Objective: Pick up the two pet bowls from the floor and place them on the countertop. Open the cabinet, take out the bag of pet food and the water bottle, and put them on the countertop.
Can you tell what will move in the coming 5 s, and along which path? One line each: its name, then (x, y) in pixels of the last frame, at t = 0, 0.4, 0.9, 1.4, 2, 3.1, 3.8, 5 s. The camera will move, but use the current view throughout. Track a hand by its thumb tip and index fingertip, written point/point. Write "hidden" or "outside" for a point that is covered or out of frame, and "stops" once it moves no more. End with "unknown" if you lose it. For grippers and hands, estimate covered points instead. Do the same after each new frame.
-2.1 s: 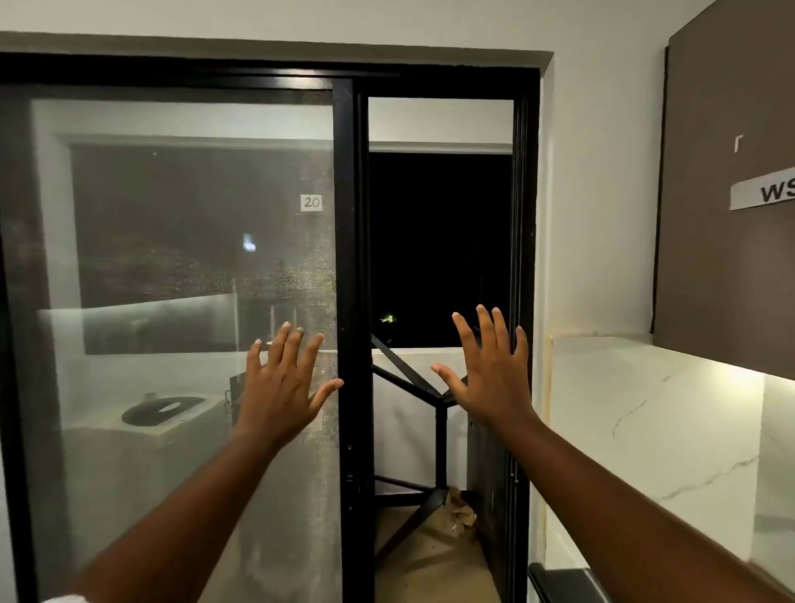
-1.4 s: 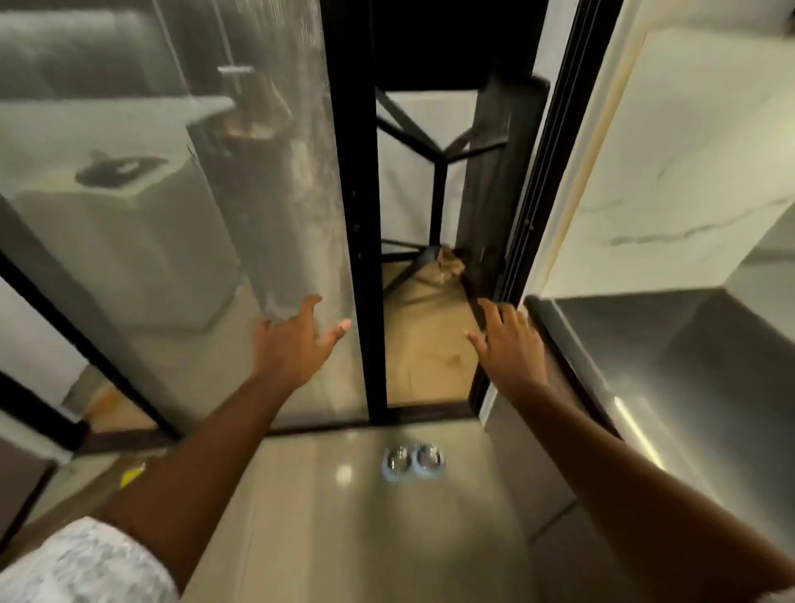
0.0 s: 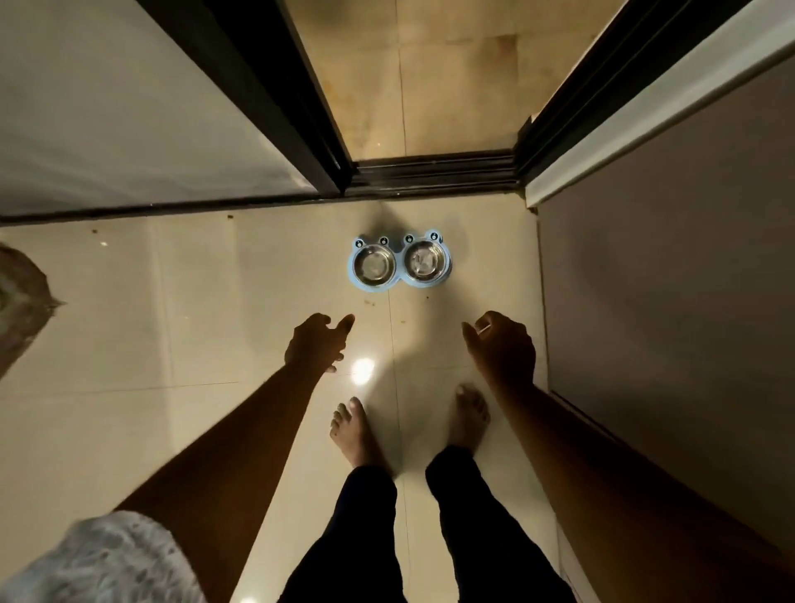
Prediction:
small steel pet bowl: (425, 260) (425, 260) (426, 264) (465, 268) hidden hidden hidden hidden
left hand: (355, 315)/(333, 320) (371, 271)/(348, 280) (362, 284)/(353, 280) (346, 299)/(340, 293) unknown
right hand: (464, 323)/(477, 332) (442, 272)/(456, 284) (440, 268)/(448, 268) (483, 286)/(489, 283) unknown

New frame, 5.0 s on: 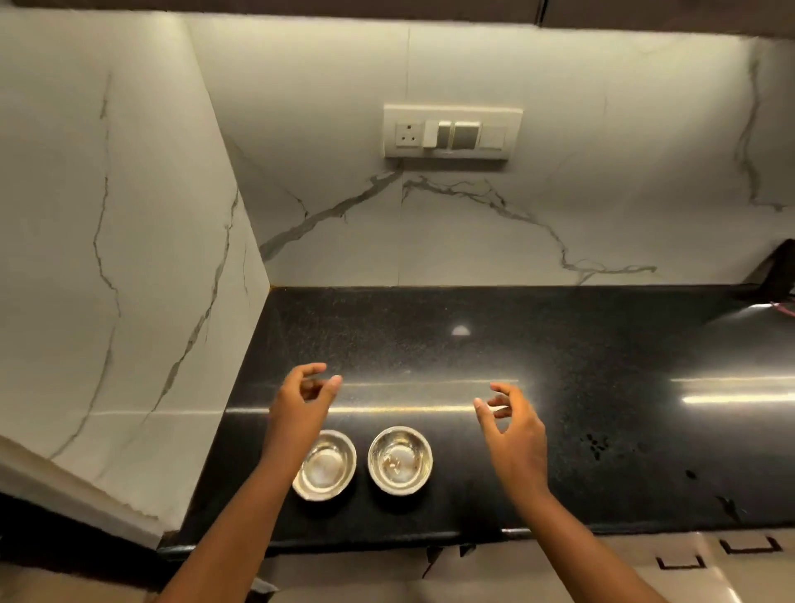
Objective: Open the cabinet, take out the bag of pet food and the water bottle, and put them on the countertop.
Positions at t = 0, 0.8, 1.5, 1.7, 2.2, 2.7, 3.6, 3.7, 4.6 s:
brown cabinet door with paper sheet: (671, 15) outside outside hidden hidden hidden outside stops
left hand: (337, 379)/(327, 368) outside/(552, 17) (696, 3)/outside outside unknown
right hand: (478, 404)/(490, 389) (676, 111)/(725, 51) outside outside unknown

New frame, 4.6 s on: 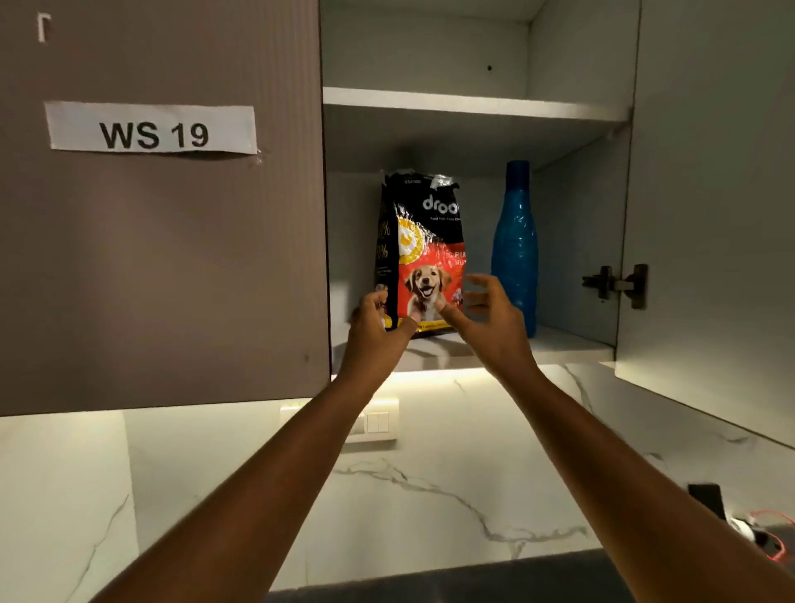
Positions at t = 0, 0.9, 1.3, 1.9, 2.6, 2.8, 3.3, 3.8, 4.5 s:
black and red pet food bag: (421, 255) (422, 259) (428, 257) (439, 285) outside outside outside outside outside
red measuring cup: hidden hidden hidden hidden (378, 594) outside outside stops
left hand: (416, 312)/(386, 291) (432, 305)/(389, 287) (444, 307)/(380, 289) (418, 374)/(378, 328) outside outside outside outside (332, 590)/(325, 553)
right hand: (438, 305)/(464, 278) (439, 273)/(444, 269) (448, 290)/(452, 276) (442, 369)/(486, 293) outside outside outside outside outside/(479, 572)

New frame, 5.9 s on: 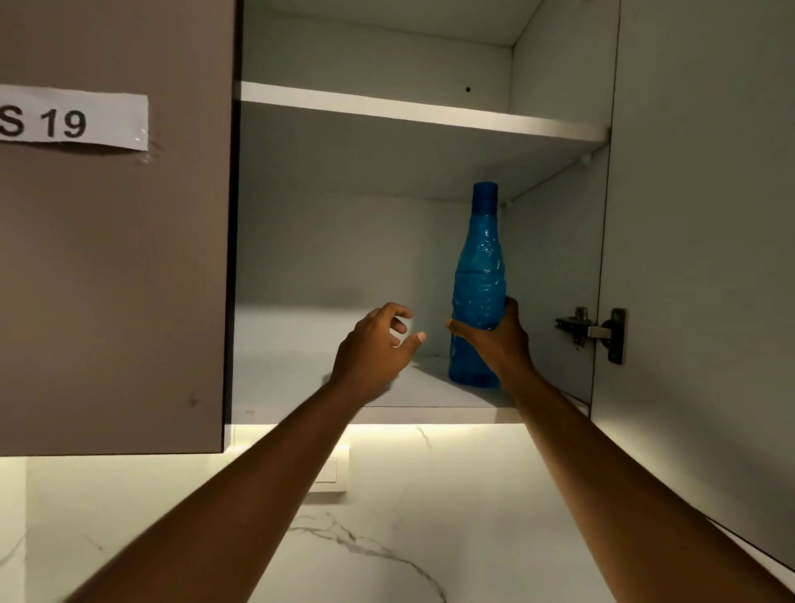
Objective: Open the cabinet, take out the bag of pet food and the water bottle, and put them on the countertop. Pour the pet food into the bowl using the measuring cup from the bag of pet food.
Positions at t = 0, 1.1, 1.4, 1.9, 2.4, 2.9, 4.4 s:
blue plastic water bottle: (478, 292) (506, 482) outside outside outside outside outside
left hand: (421, 329)/(408, 314) (412, 538)/(421, 518) outside outside outside outside outside
right hand: (448, 323)/(492, 296) (445, 583)/(525, 504) outside outside outside outside outside

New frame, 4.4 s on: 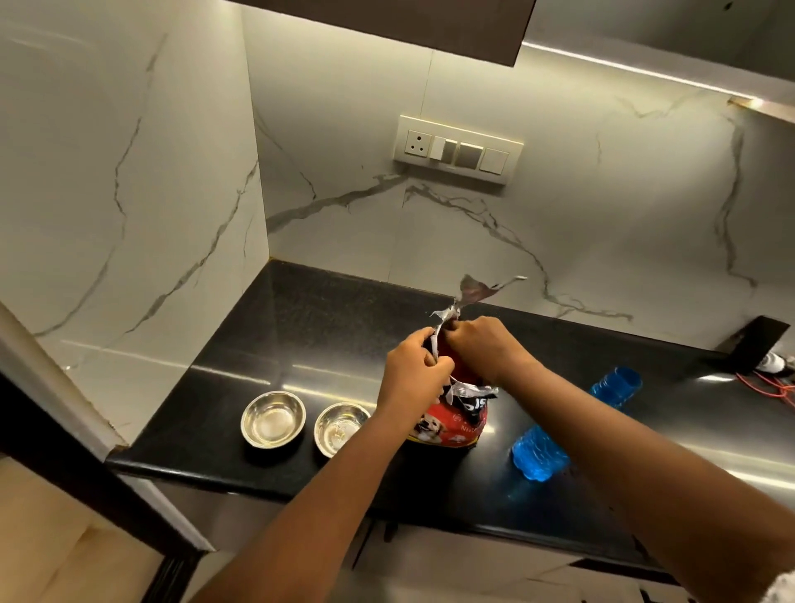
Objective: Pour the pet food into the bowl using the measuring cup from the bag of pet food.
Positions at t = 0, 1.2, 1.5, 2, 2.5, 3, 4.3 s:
red measuring cup: (457, 364) (468, 344) (479, 337) (477, 304) (330, 317) (291, 392) (305, 332)
left hand: (441, 362)/(440, 329) (450, 358)/(440, 318) (453, 352)/(440, 311) (418, 301)/(406, 280) (240, 344)/(230, 341) (250, 434)/(246, 428) (246, 415)/(237, 417)
right hand: (449, 344)/(449, 335) (491, 341)/(474, 318) (505, 344)/(494, 319) (505, 313)/(493, 288) (351, 327)/(346, 290) (302, 395)/(302, 361) (306, 351)/(328, 301)

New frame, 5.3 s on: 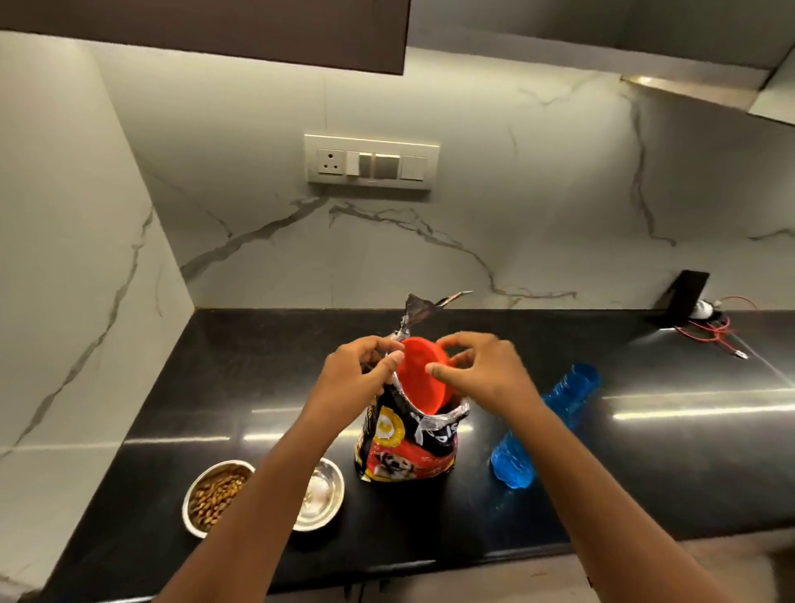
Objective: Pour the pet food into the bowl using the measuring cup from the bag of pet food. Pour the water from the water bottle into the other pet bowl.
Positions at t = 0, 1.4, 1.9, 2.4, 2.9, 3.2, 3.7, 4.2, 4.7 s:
blue plastic water bottle: (542, 428) (547, 425) (540, 432) (465, 490) (400, 508) (396, 518) (408, 536) (421, 536) (427, 538)
red measuring cup: (422, 373) (420, 395) stops
left hand: (398, 354)/(403, 349) (533, 455)/(518, 432) (518, 473)/(500, 455) (414, 521)/(396, 501) (283, 520)/(258, 529) (296, 510)/(291, 503) (284, 512)/(283, 493) (283, 516)/(281, 495) (288, 517)/(288, 497)
right hand: (424, 368)/(435, 344) (519, 452)/(549, 407) (519, 464)/(542, 418) (454, 539)/(463, 467) (384, 561)/(387, 465) (382, 561)/(383, 477) (391, 580)/(389, 492) (408, 582)/(400, 491) (415, 583)/(403, 497)

